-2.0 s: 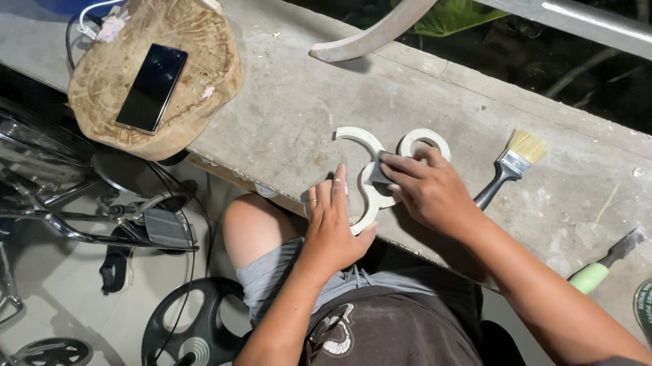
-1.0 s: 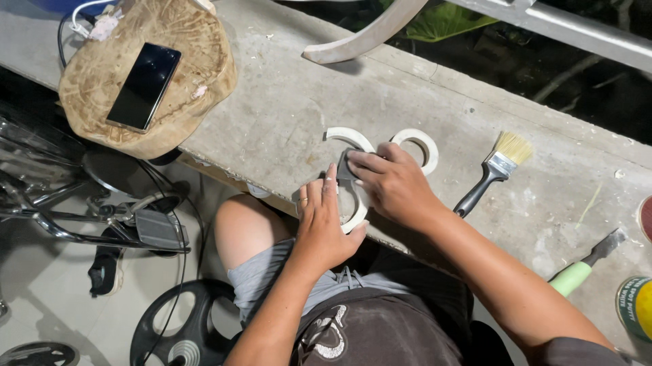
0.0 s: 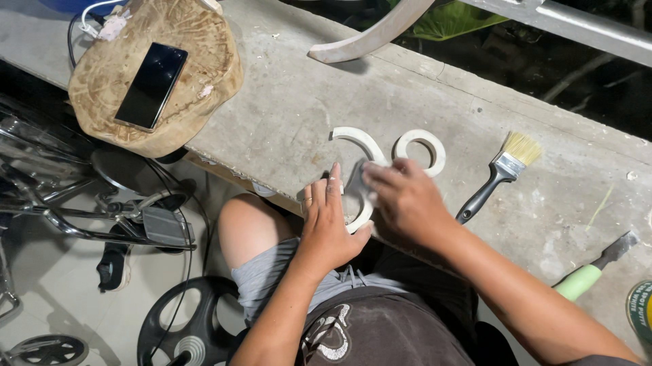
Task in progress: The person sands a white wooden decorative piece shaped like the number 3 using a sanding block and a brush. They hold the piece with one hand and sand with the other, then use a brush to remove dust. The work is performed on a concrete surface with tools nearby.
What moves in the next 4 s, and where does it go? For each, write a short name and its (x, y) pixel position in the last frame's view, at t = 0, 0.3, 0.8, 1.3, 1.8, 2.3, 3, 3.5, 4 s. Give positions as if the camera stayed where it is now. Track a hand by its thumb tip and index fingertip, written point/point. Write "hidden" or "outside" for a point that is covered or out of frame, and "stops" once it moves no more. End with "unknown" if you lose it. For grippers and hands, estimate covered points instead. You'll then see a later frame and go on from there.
dark gray sandpaper: (358, 178) (355, 188) (354, 190) (354, 179) (353, 190) (367, 205) (354, 195) (370, 205) (355, 189)
right hand: (375, 194)/(365, 183) (372, 198)/(363, 193) (366, 204)/(358, 197) (370, 193)/(358, 181) (367, 202)/(357, 192) (380, 220)/(369, 211) (368, 204)/(359, 200) (387, 214)/(376, 209) (372, 195)/(362, 190)

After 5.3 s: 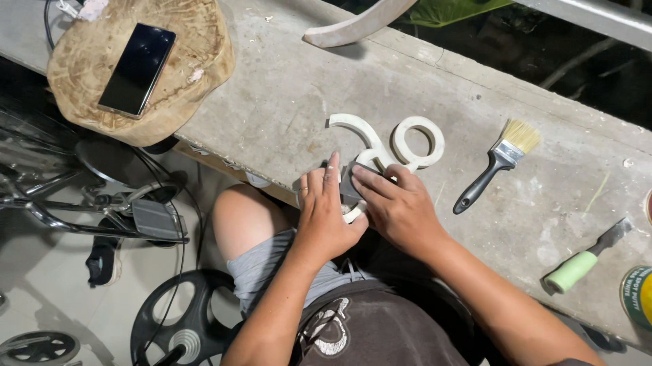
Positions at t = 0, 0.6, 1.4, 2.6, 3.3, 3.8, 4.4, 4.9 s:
white curved wooden ornament: (378, 155) (377, 154) (375, 156) (377, 155) (372, 145) (362, 148) stops
dark gray sandpaper: (349, 182) (379, 192) (370, 190) (353, 180) (451, 164) (435, 164) (398, 160) (403, 149)
left hand: (364, 214)/(338, 153) (367, 218)/(337, 152) (369, 218)/(338, 153) (364, 214)/(338, 155) (366, 214)/(341, 154) (385, 221)/(346, 172) (380, 212)/(350, 158) (381, 213)/(351, 158)
right hand: (367, 194)/(353, 184) (386, 207)/(375, 194) (381, 203)/(369, 187) (372, 197)/(357, 183) (466, 154)/(457, 163) (444, 167)/(440, 151) (402, 189)/(383, 176) (402, 178)/(385, 162)

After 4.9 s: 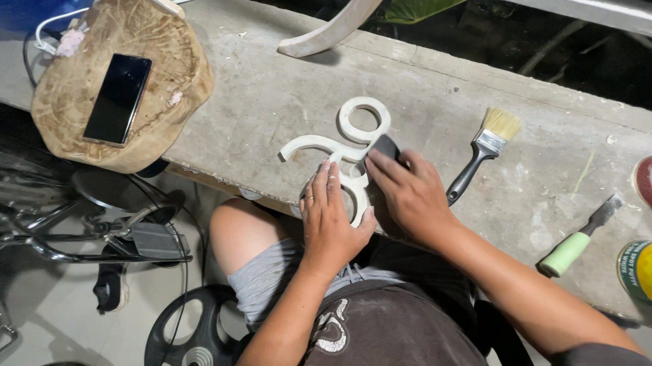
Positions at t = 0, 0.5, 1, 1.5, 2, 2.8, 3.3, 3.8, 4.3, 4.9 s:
white curved wooden ornament: (342, 151) (335, 149) (335, 147) (332, 147) (334, 147) (329, 147) (318, 148) (327, 151) (335, 151) (366, 157)
dark gray sandpaper: (384, 150) (373, 156) (378, 131) (378, 134) (377, 118) (352, 138) (334, 145) (355, 110) (392, 142) (401, 170)
left hand: (369, 215)/(334, 164) (365, 208)/(329, 160) (368, 207)/(329, 160) (367, 207)/(329, 160) (366, 207)/(329, 160) (368, 211)/(328, 160) (362, 218)/(307, 165) (363, 219)/(297, 171) (338, 210)/(307, 183) (385, 238)/(356, 163)
right hand: (385, 179)/(368, 164) (373, 192)/(360, 173) (378, 161)/(362, 146) (380, 164)/(362, 148) (372, 147)/(360, 129) (364, 162)/(342, 153) (354, 168)/(332, 164) (372, 141)/(344, 123) (405, 163)/(393, 125) (402, 192)/(385, 151)

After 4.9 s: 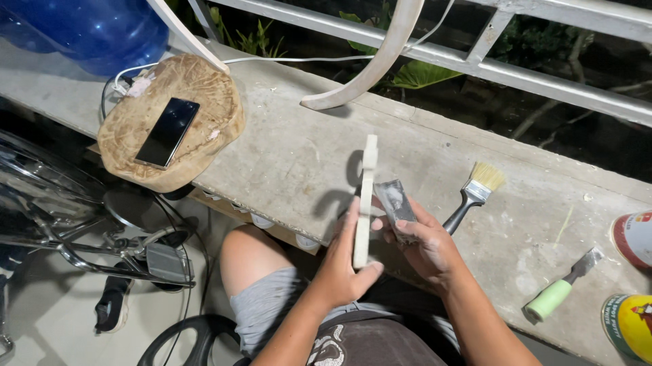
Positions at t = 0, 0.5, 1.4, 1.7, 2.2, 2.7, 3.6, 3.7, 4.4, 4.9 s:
white curved wooden ornament: (366, 193) (364, 197) (360, 182) (353, 182) (347, 180) (350, 182) (343, 181) (343, 178) (341, 198) (343, 188)
dark gray sandpaper: (396, 207) (396, 220) (389, 195) (382, 204) (376, 195) (371, 192) (392, 228) (389, 222) (407, 195) (384, 189)
left hand: (378, 265)/(356, 198) (368, 222)/(362, 192) (360, 202)/(350, 170) (350, 200)/(344, 173) (354, 201)/(351, 173) (352, 201)/(344, 168) (352, 197)/(325, 173) (358, 195)/(323, 170) (335, 211)/(313, 201) (334, 211)/(318, 205)
right hand: (396, 227)/(384, 191) (421, 215)/(387, 198) (370, 187)/(380, 190) (368, 194)/(376, 203) (362, 172)/(368, 181) (359, 168)/(368, 177) (370, 231)/(381, 212) (369, 228)/(381, 201) (386, 204)/(388, 183) (362, 186)/(380, 185)

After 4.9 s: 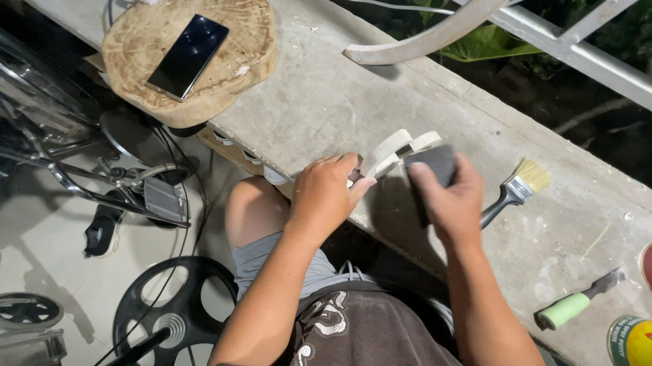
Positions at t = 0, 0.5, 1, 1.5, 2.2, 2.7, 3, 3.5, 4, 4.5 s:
dark gray sandpaper: (432, 170) (401, 161) (391, 148) (402, 159) (401, 161) (393, 139) (404, 141) (407, 150) (406, 160) (412, 157)
right hand: (408, 162)/(428, 165) (383, 163)/(401, 171) (378, 151)/(396, 155) (383, 165)/(401, 163) (379, 166)/(401, 162) (374, 152)/(422, 110) (385, 150)/(392, 147) (386, 185)/(370, 147) (400, 192)/(373, 155) (402, 186)/(380, 159)

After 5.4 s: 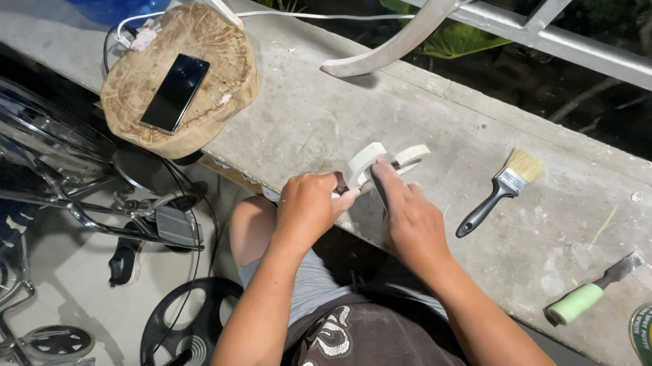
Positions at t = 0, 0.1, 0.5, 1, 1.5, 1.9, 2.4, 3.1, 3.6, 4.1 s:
dark gray sandpaper: (381, 184) (378, 177) (382, 173) (388, 168) (381, 156) (384, 177) (379, 181) (413, 198) (392, 161) (372, 180)
right hand: (395, 208)/(374, 168) (395, 195)/(373, 161) (390, 197)/(372, 154) (383, 193)/(360, 173) (367, 178)/(357, 166) (372, 190)/(387, 144) (380, 190)/(388, 146) (424, 212)/(424, 218) (386, 192)/(384, 179) (359, 203)/(362, 171)

